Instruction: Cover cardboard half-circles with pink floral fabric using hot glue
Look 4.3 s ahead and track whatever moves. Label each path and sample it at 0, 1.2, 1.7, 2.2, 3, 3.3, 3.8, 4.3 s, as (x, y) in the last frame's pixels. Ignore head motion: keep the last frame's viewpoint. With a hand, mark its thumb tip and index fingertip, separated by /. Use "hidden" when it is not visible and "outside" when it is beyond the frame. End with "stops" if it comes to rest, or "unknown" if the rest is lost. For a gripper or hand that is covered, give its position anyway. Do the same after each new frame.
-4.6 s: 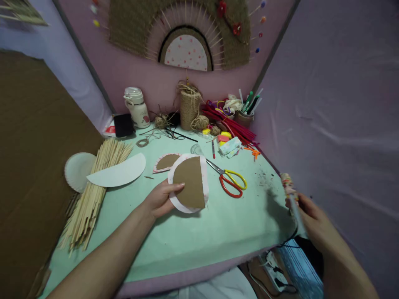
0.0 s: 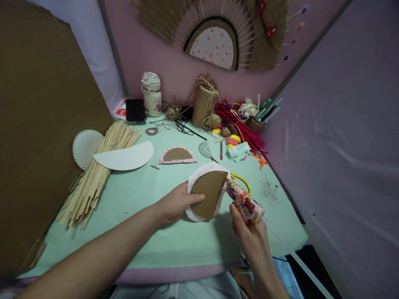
large fabric-backed cardboard half-circle: (208, 193) (206, 189) (205, 187) (203, 185) (200, 181) (199, 178) (198, 175) (196, 174)
floral patterned hot glue gun: (246, 202) hidden (238, 207) (234, 209) (231, 211) (231, 213) (231, 214) (230, 216)
left hand: (207, 197)/(210, 182) (206, 193)/(209, 178) (206, 190)/(206, 176) (204, 188)/(205, 173) (202, 184)/(202, 170) (201, 181)/(200, 169) (198, 179)/(198, 166) (197, 177)/(196, 165)

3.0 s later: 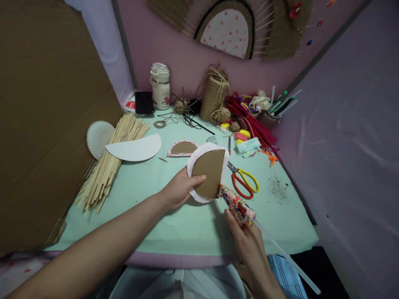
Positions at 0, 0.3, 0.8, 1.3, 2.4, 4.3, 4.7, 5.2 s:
large fabric-backed cardboard half-circle: (208, 174) (206, 171) (205, 168) (203, 166) (198, 163) (209, 175) (206, 175) (205, 177)
floral patterned hot glue gun: (238, 206) (238, 207) (237, 209) (236, 210) (249, 214) (288, 196) stops
left hand: (210, 177)/(209, 163) (208, 174)/(207, 162) (206, 171)/(206, 159) (204, 170)/(204, 158) (197, 162)/(196, 148) (206, 171)/(206, 155) (206, 171)/(205, 156) (207, 173)/(204, 159)
right hand: (227, 209)/(225, 208) (226, 210)/(224, 206) (225, 210)/(223, 204) (224, 211)/(221, 206) (240, 215)/(242, 219) (219, 172)/(210, 173) (221, 170)/(211, 173) (220, 171)/(212, 179)

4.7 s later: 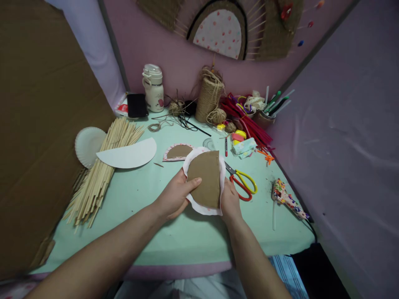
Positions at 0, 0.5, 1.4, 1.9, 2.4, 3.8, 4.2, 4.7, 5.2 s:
large fabric-backed cardboard half-circle: (204, 180) (203, 182) (201, 177) (208, 190) (208, 194) (210, 189) (209, 188) (206, 183) (209, 188)
left hand: (204, 177)/(202, 161) (205, 179)/(201, 164) (205, 176)/(199, 159) (210, 186)/(210, 172) (212, 192)/(210, 177) (211, 187)/(208, 173) (210, 186)/(206, 171) (208, 183)/(203, 168) (210, 189)/(207, 173)
right hand: (219, 174)/(209, 178) (218, 176)/(210, 183) (212, 179)/(205, 182) (237, 166)/(213, 172) (234, 167)/(225, 165) (229, 170)/(214, 175) (224, 172)/(213, 182) (220, 175)/(211, 182) (221, 175)/(216, 175)

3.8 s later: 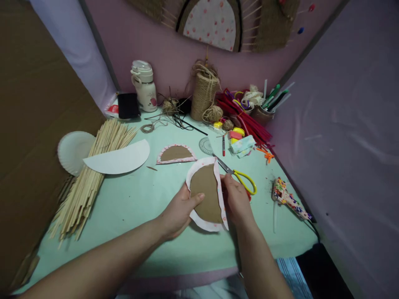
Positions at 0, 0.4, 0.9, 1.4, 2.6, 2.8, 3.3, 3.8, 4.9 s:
large fabric-backed cardboard half-circle: (206, 194) (205, 192) (202, 188) (205, 192) (206, 193) (203, 188) (194, 176) (195, 177) (185, 170)
left hand: (207, 192)/(204, 176) (206, 191)/(202, 174) (203, 188)/(199, 171) (205, 194)/(203, 176) (207, 194)/(204, 176) (206, 189)/(201, 172) (197, 178)/(190, 160) (197, 178)/(190, 160) (188, 171)/(179, 154)
right hand: (226, 172)/(210, 178) (220, 175)/(210, 185) (216, 178)/(208, 186) (217, 178)/(213, 178) (218, 178)/(214, 180) (218, 178)/(211, 178) (220, 175)/(206, 182) (216, 177)/(210, 191) (213, 179)/(208, 182)

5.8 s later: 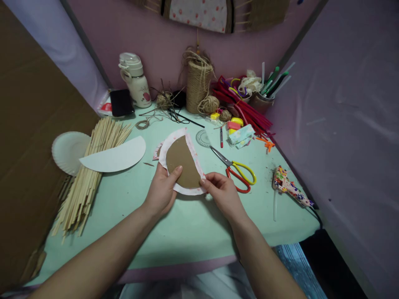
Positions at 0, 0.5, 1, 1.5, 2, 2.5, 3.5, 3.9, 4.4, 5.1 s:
large fabric-backed cardboard half-circle: (181, 164) (182, 163) (180, 163) (181, 164) (187, 168) (198, 180) (216, 159) (199, 161) (199, 161) (170, 152)
left hand: (183, 165)/(174, 147) (184, 165)/(174, 147) (182, 164)/(171, 147) (182, 165)/(172, 148) (189, 170)/(181, 153) (199, 181)/(194, 164) (179, 158)/(187, 159) (202, 174)/(201, 173) (177, 160)/(186, 176) (164, 151)/(168, 143)
right hand: (200, 179)/(201, 183) (195, 189)/(191, 178) (202, 176)/(201, 181) (203, 177)/(201, 181) (202, 178)/(204, 182) (209, 175)/(210, 178) (228, 165)/(228, 163) (211, 171)/(213, 165) (205, 175)/(208, 170) (221, 177)/(221, 174)

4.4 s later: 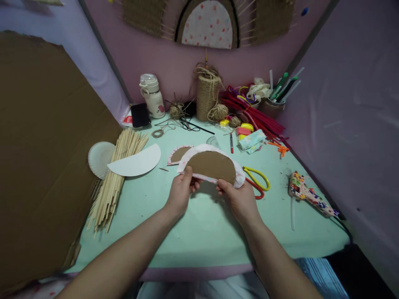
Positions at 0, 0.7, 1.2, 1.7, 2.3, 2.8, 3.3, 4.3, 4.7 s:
large fabric-backed cardboard half-circle: (211, 166) (183, 158) (185, 163) (174, 156) (171, 155) (173, 157) stops
red and yellow scissors: (249, 177) (249, 177) (242, 171) (242, 219) (220, 259) (212, 254) (209, 251) (208, 246) (208, 245)
left hand: (191, 165)/(199, 180) (179, 156)/(182, 149) (179, 157)/(183, 152) (168, 152)/(171, 141) (161, 149)/(164, 138) (163, 150)/(166, 139) (166, 152)/(169, 145) (166, 151)/(166, 139) (166, 151)/(167, 140)
right hand: (217, 179)/(220, 174) (233, 181)/(233, 179) (250, 181)/(253, 182) (249, 239)/(242, 217) (220, 284)/(213, 268) (217, 272)/(212, 262) (209, 261)/(205, 260) (204, 255)/(204, 261) (204, 256)/(205, 262)

